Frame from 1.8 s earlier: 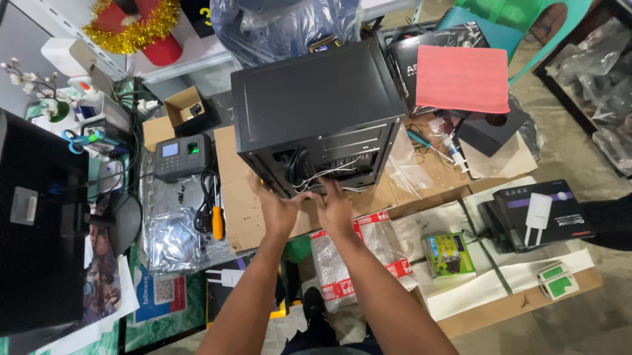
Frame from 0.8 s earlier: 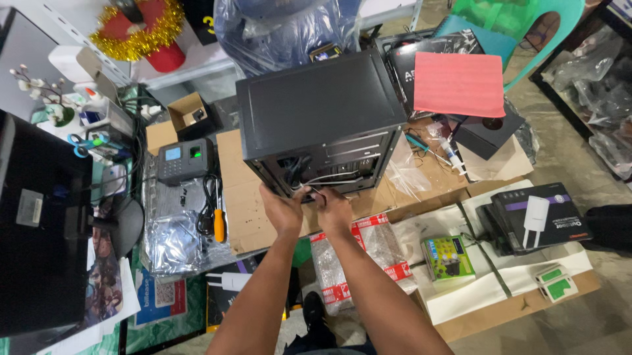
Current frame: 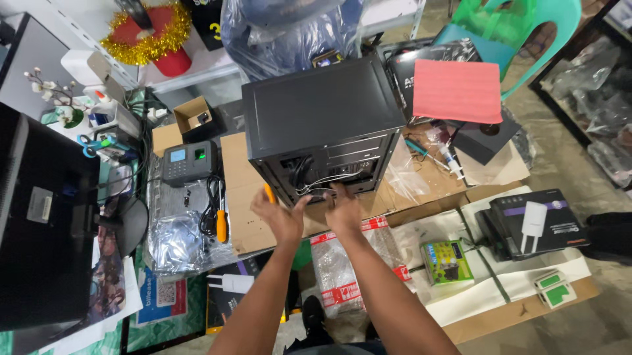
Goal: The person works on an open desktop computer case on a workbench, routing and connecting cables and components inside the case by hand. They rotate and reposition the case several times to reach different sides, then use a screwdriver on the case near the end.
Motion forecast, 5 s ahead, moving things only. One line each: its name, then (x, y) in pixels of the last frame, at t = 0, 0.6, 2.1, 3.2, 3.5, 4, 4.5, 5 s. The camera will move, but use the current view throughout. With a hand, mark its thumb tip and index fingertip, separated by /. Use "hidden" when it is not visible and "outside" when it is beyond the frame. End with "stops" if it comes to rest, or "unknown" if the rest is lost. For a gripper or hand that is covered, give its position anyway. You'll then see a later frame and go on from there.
black desktop computer case: (322, 126) (322, 126) (293, 135) (296, 139) (288, 138) (291, 135) (288, 132) (286, 131)
left hand: (308, 195)/(269, 185) (313, 184)/(300, 185) (278, 98)/(227, 98) (316, 105)/(291, 73) (325, 109)/(301, 73) (330, 110)/(306, 74) (300, 90)/(285, 59) (308, 95)/(293, 65)
right hand: (328, 191)/(329, 185) (329, 194)/(322, 183) (339, 169)/(380, 144) (202, 267)/(215, 199) (265, 226)/(266, 199) (320, 178)/(322, 179) (318, 167)/(322, 132) (315, 156)/(316, 122)

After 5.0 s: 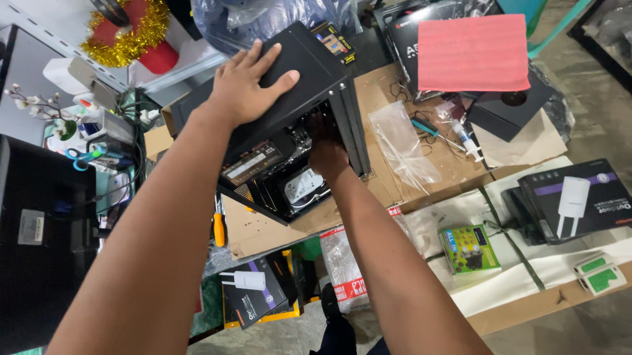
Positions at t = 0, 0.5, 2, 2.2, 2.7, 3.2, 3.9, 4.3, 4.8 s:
black desktop computer case: (275, 123) (279, 126) (295, 130) (301, 126) (330, 115) (356, 116) (360, 112) (357, 113) (347, 116)
bundle of black and white cables: hidden hidden hidden hidden (299, 170) (319, 169) (324, 168) (317, 171) (319, 170)
left hand: (292, 81)/(274, 46) (300, 88)/(284, 53) (238, 90)/(226, 95) (242, 99)/(230, 106) (369, 162)/(362, 158) (328, 175)/(305, 154) (323, 184)/(312, 164) (310, 188)/(303, 165) (313, 185)/(304, 172)
right hand: (315, 145)/(312, 107) (313, 142)/(311, 119) (326, 161)/(337, 135) (309, 123)/(343, 100) (298, 55)/(331, 23) (308, 70)/(322, 30) (314, 67)/(326, 26) (311, 68)/(325, 26) (303, 72)/(316, 36)

